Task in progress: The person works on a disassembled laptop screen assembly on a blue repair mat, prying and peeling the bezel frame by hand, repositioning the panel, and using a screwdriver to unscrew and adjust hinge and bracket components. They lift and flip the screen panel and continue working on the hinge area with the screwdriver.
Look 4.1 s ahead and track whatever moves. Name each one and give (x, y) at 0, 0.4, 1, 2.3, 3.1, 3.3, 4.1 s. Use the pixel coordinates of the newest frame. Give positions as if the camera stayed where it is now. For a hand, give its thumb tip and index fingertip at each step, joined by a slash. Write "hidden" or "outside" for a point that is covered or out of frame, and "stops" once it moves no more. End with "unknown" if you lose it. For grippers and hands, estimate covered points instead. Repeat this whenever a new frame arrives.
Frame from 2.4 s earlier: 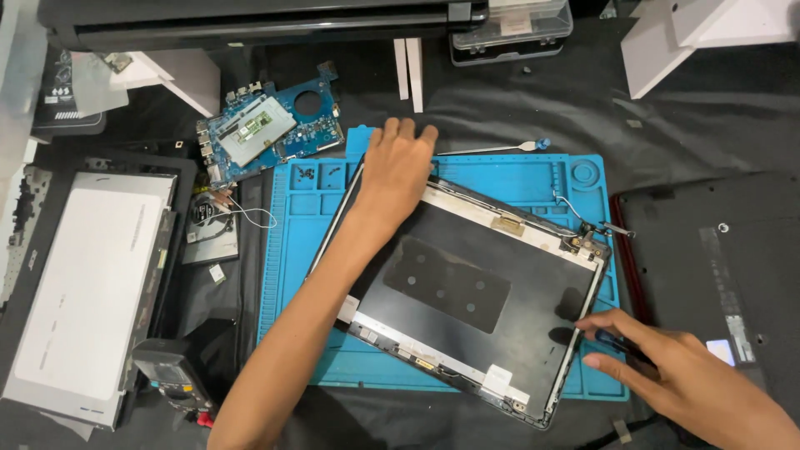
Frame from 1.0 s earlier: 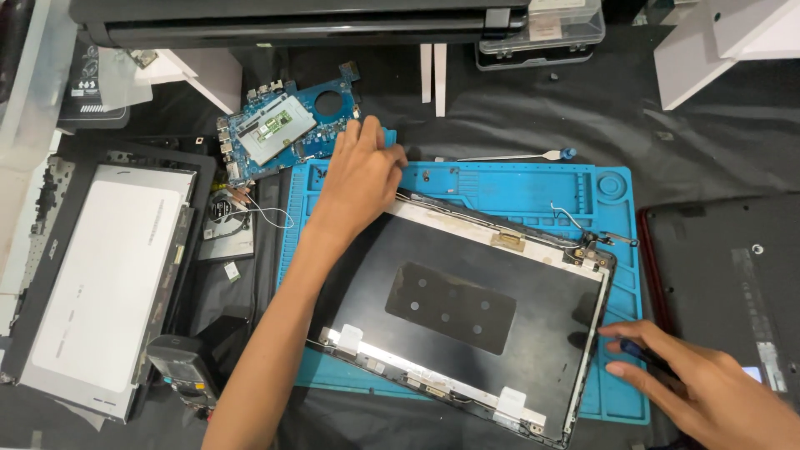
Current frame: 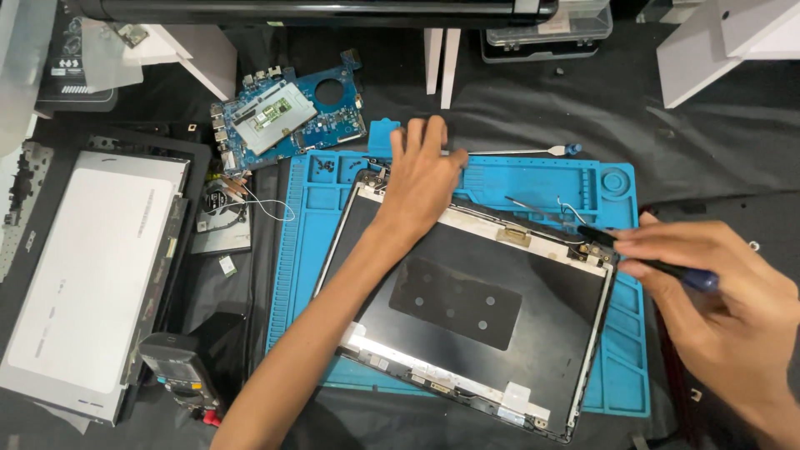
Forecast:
black screwdriver with blue cap: (609, 240) (637, 248) (646, 259) (649, 258) (543, 229) (420, 277) (263, 334)
left hand: (451, 175)/(459, 161) (448, 164)/(449, 155) (450, 166)/(451, 166) (472, 232)/(468, 220) (375, 289)/(368, 233) (316, 276)/(299, 243) (326, 292)/(320, 271)
right hand: (634, 257)/(637, 245) (655, 265)/(659, 252) (670, 274)/(679, 261) (680, 266)/(694, 261) (595, 214)/(604, 199) (440, 272)/(427, 259) (293, 334)/(266, 316)

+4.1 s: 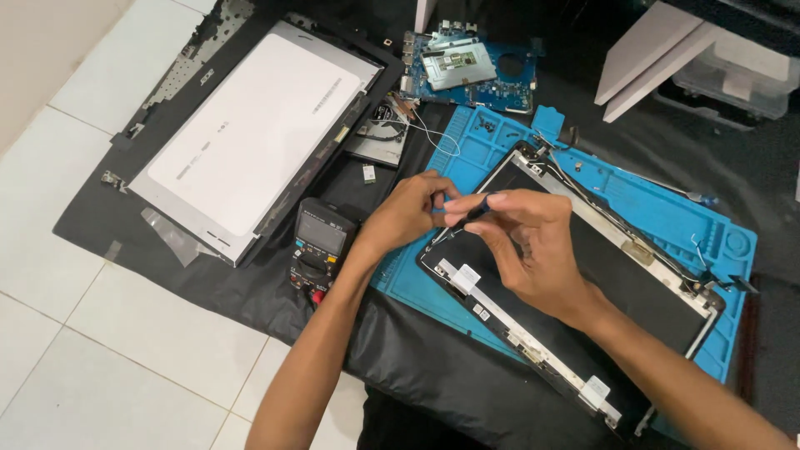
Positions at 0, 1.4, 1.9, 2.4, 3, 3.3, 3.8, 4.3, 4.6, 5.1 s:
black laptop lid with hinges: (578, 278) (578, 278) (578, 278) (578, 278) (578, 278) (578, 278) (578, 278) (580, 288) (576, 284) (597, 279)
black screwdriver with blue cap: (465, 217) (439, 233) (439, 226) (448, 214) (481, 193) (771, 106) outside (753, 373) (751, 366) (776, 354)
left hand: (454, 225)/(458, 204) (446, 219)/(452, 204) (444, 223)/(452, 205) (444, 224)/(444, 206) (444, 208)/(440, 201) (513, 189)/(510, 176) (577, 150)/(583, 146) (574, 152)/(579, 148) (576, 153)/(583, 144) (587, 156)/(593, 145)
right hand: (476, 232)/(497, 199) (425, 267)/(440, 239) (439, 240)/(451, 224) (444, 231)/(467, 205) (472, 214)/(481, 171) (745, 126)/outside outside (718, 351)/(726, 342) (719, 341)/(721, 333) (740, 326)/(717, 314)

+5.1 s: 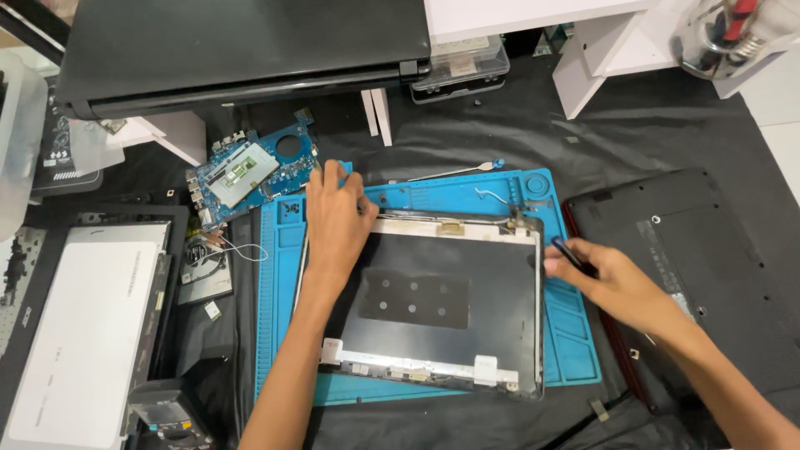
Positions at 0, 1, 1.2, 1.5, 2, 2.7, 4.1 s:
black laptop lid with hinges: (419, 304) (412, 287) stops
black screwdriver with blue cap: (590, 271) (657, 289) (657, 304) (662, 308) (667, 312) (667, 305) (617, 350)
left hand: (363, 205)/(358, 196) (511, 296)/(503, 276) (517, 300)/(511, 280) (517, 301)/(510, 285) (522, 293)/(514, 283) (524, 292)/(514, 278) (495, 327)/(530, 319)
right hand: (551, 267)/(544, 259) (684, 289)/(714, 281) (694, 303)/(723, 303) (699, 308)/(729, 305) (701, 315)/(739, 315) (702, 308)/(746, 319) (631, 347)/(683, 347)

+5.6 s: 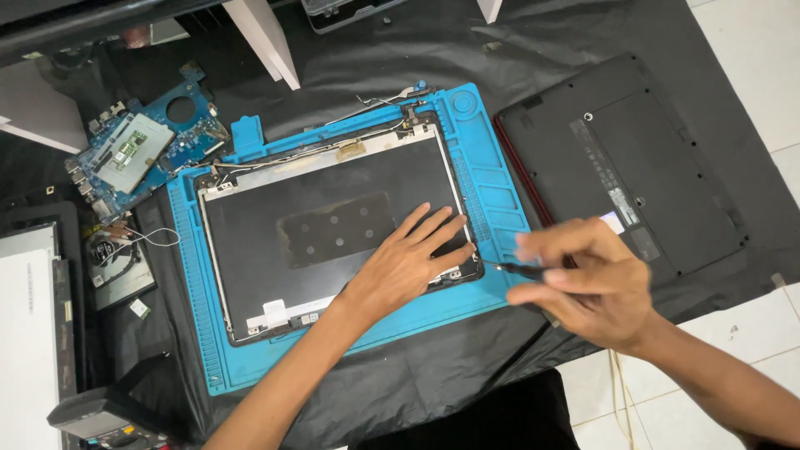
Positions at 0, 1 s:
black screwdriver with blue cap: (525, 271) (503, 221)
right hand: (524, 294)/(558, 272) (498, 248)/(512, 211)

